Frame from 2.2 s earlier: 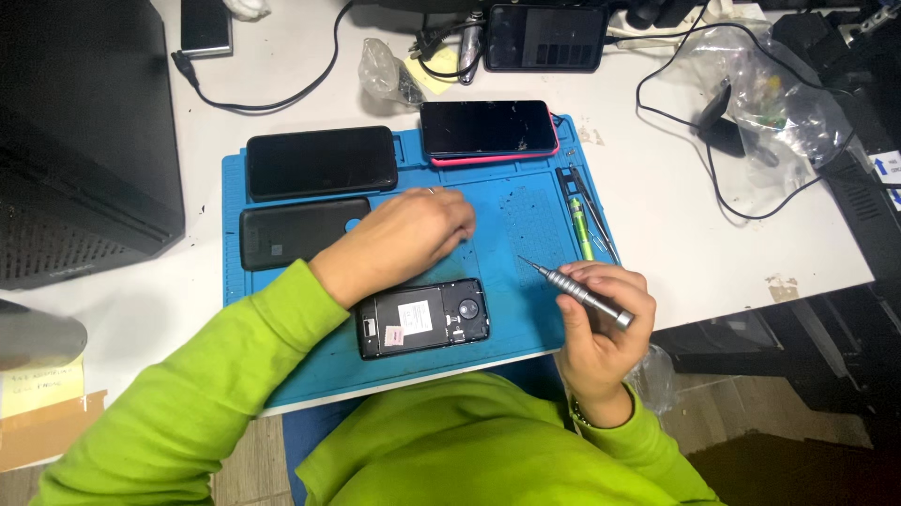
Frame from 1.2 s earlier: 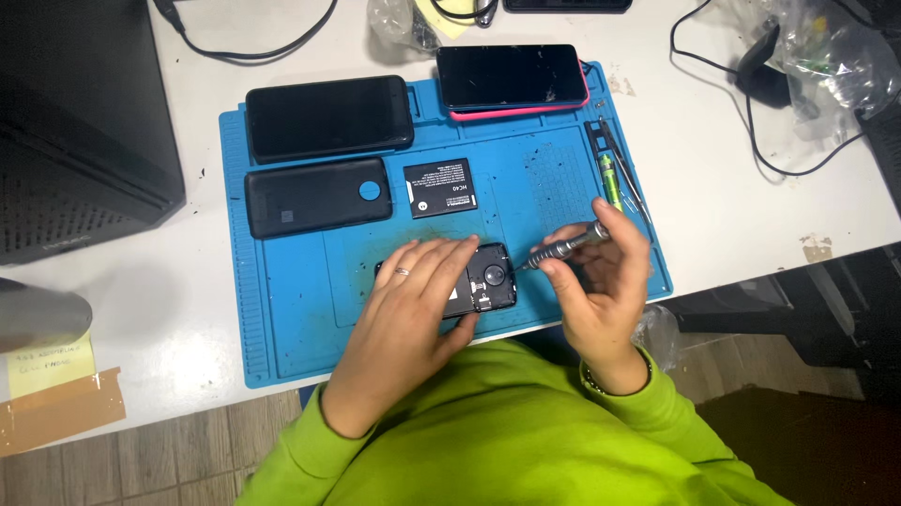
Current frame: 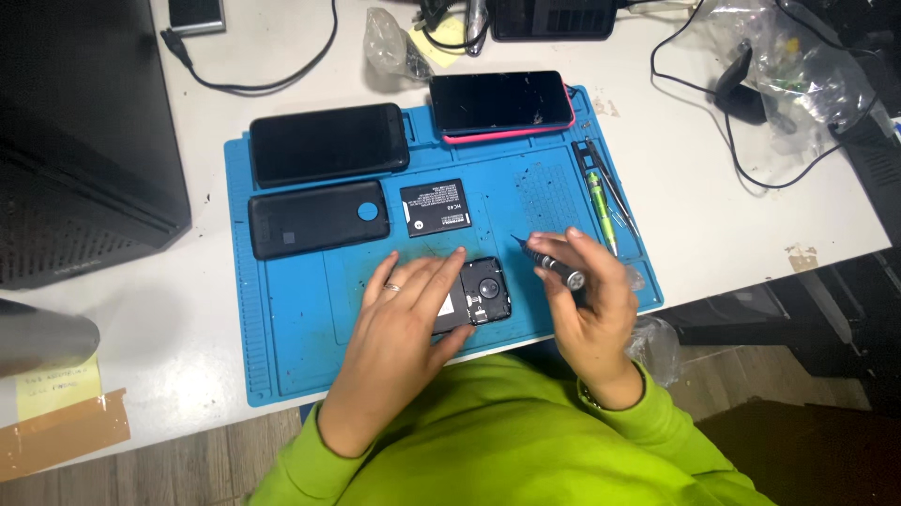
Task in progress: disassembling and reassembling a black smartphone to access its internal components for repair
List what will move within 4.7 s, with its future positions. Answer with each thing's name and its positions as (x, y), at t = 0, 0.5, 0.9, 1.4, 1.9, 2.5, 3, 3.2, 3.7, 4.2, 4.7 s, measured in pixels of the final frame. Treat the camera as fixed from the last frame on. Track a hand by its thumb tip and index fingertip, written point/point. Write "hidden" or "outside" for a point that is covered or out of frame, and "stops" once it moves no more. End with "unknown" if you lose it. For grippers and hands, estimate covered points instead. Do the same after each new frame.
black smartphone with back cover removed: (450, 295) (456, 296) (467, 271) (461, 246) (474, 225) (492, 246) (491, 255) (491, 252) (460, 244) (457, 253) (457, 253)
silver precision screwdriver: (550, 263) (562, 238) (563, 234) (572, 238) (577, 240) (609, 225) (534, 209) (548, 198) (547, 269) (513, 275) (507, 267)
left hand: (469, 330)/(463, 252) (457, 324)/(470, 260) (468, 273)/(469, 249) (462, 234)/(466, 212) (457, 235)/(477, 216) (469, 261)/(488, 242) (464, 276)/(482, 252) (462, 275)/(479, 252) (464, 248)/(463, 233) stops
right hand: (544, 271)/(570, 231) (554, 252)/(565, 213) (559, 249)/(603, 187) (561, 250)/(610, 193) (565, 249)/(617, 196) (595, 229)/(666, 180) (527, 223)/(554, 142) (535, 214)/(571, 133) (535, 273)/(608, 248) (498, 281)/(548, 271) (495, 277)/(544, 261)

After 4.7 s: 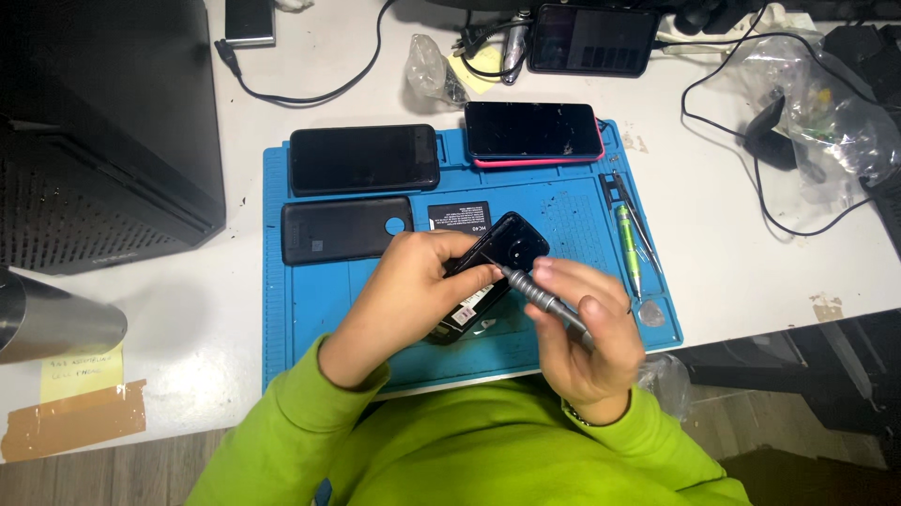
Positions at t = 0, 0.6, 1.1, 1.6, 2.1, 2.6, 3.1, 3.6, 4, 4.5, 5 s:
black smartphone with back cover removed: (486, 277) (482, 280) (482, 283) (476, 281) (472, 280) (475, 283) (478, 284) (478, 277) (493, 246) (496, 246) (477, 240)
silver precision screwdriver: (542, 298) (540, 291) (537, 285) (532, 271) (526, 271) (530, 275) (534, 281) (536, 281) (546, 280) hidden hidden
left hand: (490, 275)/(497, 262) (490, 275)/(499, 260) (494, 281)/(500, 269) (491, 275)/(497, 262) (489, 276)/(493, 261) (492, 273)/(493, 271) (493, 279)/(494, 275) (485, 273)/(493, 265) (491, 258)/(498, 244) (510, 249)/(506, 248) (487, 235)/(471, 252)
right hand: (528, 306)/(582, 297) (518, 319)/(601, 282) (519, 288)/(584, 270) (516, 279)/(581, 241) (523, 272)/(560, 240) (500, 293)/(573, 260) (509, 287)/(592, 273) (518, 285)/(596, 268) (539, 283)/(596, 270) (458, 339)/(451, 344) (472, 342)/(462, 325)

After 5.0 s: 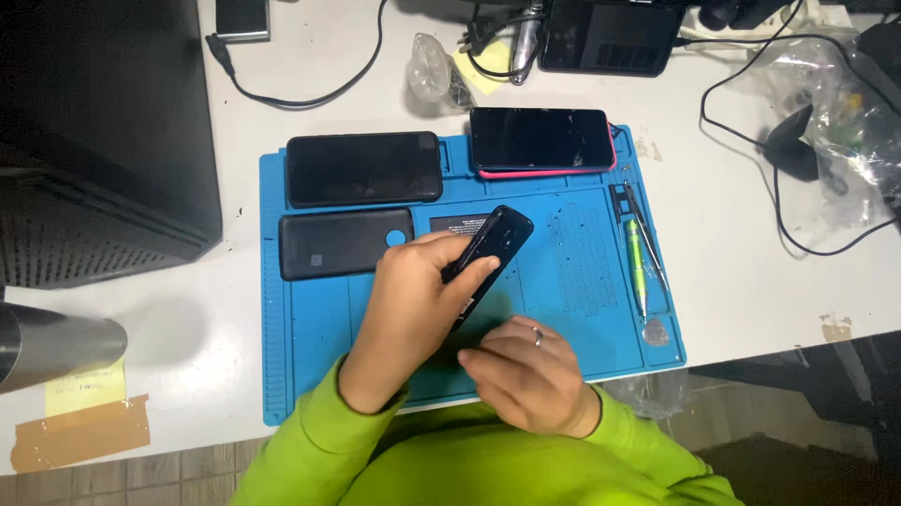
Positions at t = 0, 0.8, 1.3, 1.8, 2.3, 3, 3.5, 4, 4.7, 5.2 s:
black smartphone with back cover removed: (481, 263) (489, 277) (494, 291) (511, 281) (505, 280) (481, 295) (482, 298) (485, 287) stops
silver precision screwdriver: hidden hidden hidden (562, 418) (569, 426) (589, 314) (581, 320) (555, 353) (548, 352) (544, 349)
left hand: (492, 258)/(475, 274) (499, 274)/(479, 291) (504, 287)/(488, 298) (511, 298)/(510, 281) (516, 294)/(540, 258) (489, 279)/(501, 260) (494, 292)/(506, 280) (497, 289)/(499, 294) (493, 290)/(495, 297) (489, 285)/(502, 286)
right hand: (474, 373)/(464, 353) (516, 394)/(509, 388) (529, 375)/(524, 354) (567, 429)/(552, 404) (570, 443)/(562, 410) (574, 314)/(598, 304) (576, 329)/(590, 313) (542, 362)/(561, 341) (535, 363)/(554, 342) (531, 363)/(546, 345)

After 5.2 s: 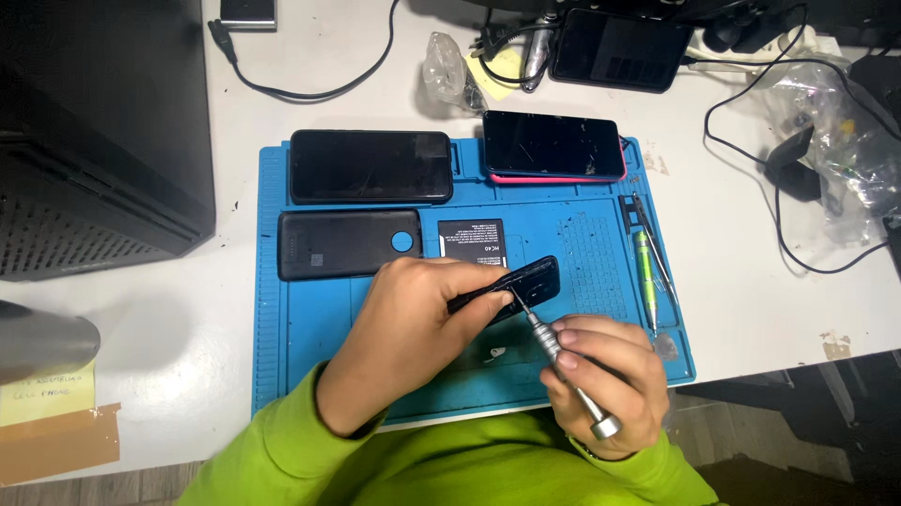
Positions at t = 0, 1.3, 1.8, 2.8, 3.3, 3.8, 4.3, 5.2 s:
black smartphone with back cover removed: (498, 292) (503, 288) (511, 285) (503, 307) (501, 307) (501, 304) (498, 301) (484, 350)
silver precision screwdriver: (565, 364) (566, 360) (572, 327) (573, 378) (566, 372) (573, 364) (578, 340) (553, 299)
left hand: (506, 295)/(517, 296) (502, 301)/(509, 285) (491, 302)/(504, 285) (513, 312)/(510, 314) (509, 311)/(502, 319) (505, 313)/(496, 324) (502, 306)/(506, 313) (522, 314)/(469, 329)
right hand: (550, 379)/(567, 359) (555, 377)/(570, 348) (555, 340)/(565, 314) (560, 394)/(574, 366) (555, 390)/(566, 365) (546, 363)/(558, 334) (567, 347)/(643, 346) (531, 311)/(594, 258)

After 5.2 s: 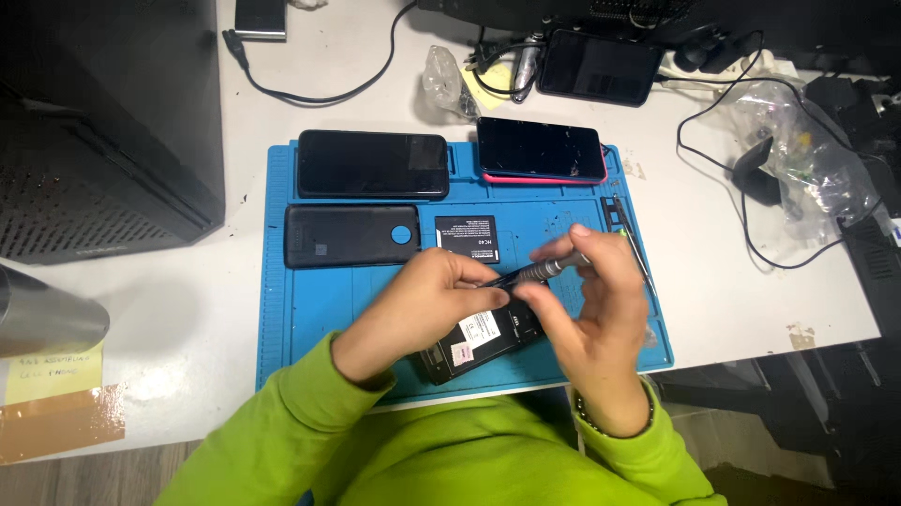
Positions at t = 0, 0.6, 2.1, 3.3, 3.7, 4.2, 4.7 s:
black smartphone with back cover removed: (479, 329) (481, 325) (481, 311) (513, 263) (514, 295) stops
silver precision screwdriver: (542, 271) (538, 270) (558, 288) (610, 303) (612, 330) (624, 344) (603, 333)
left hand: (513, 297)/(465, 309) (493, 300)/(501, 297) (499, 288)/(490, 307) (512, 277)/(509, 254) (523, 291)/(525, 278) (510, 273)/(519, 271) (513, 276)/(520, 279)
right hand: (522, 285)/(577, 231) (514, 293)/(579, 228) (552, 298)/(615, 284) (597, 312)/(687, 316) (592, 330)/(700, 363) (604, 344)/(709, 374) (580, 335)/(679, 362)

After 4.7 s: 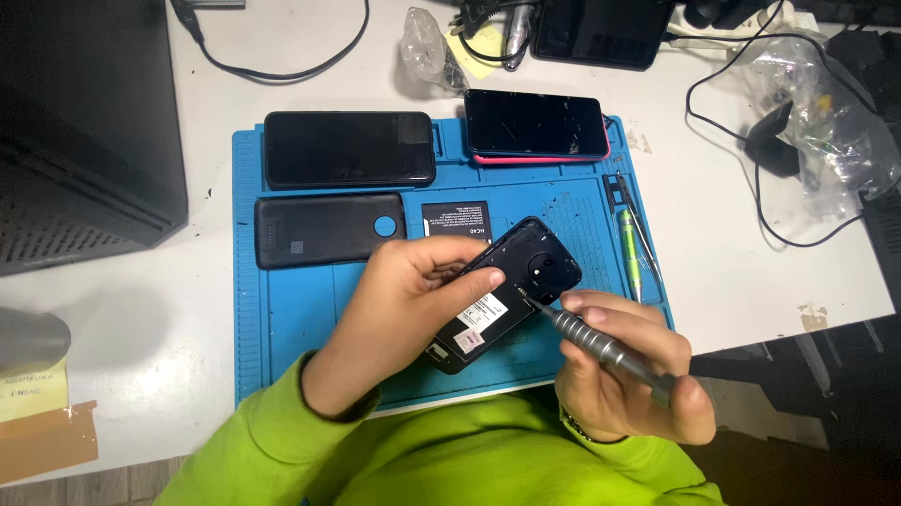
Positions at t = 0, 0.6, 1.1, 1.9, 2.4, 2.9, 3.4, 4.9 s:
black smartphone with back cover removed: (501, 295) (498, 296) (494, 300) (488, 301) stops
silver precision screwdriver: (602, 346) (591, 342) (585, 328) (579, 313) (578, 310) (579, 319) (569, 325) (577, 319)
left hand: (502, 276)/(509, 278) (503, 281)/(511, 275) (505, 283)/(506, 282) (497, 280)/(497, 297) (496, 280)/(488, 307) (496, 278)/(496, 301) (494, 283)/(500, 302) (490, 277)/(484, 306)
right hand: (577, 343)/(691, 389) (572, 341)/(678, 390) (568, 331)/(662, 354) (576, 316)/(655, 327) (568, 314)/(653, 320) (574, 311)/(649, 334) (541, 351)/(635, 350) (561, 311)/(633, 329)

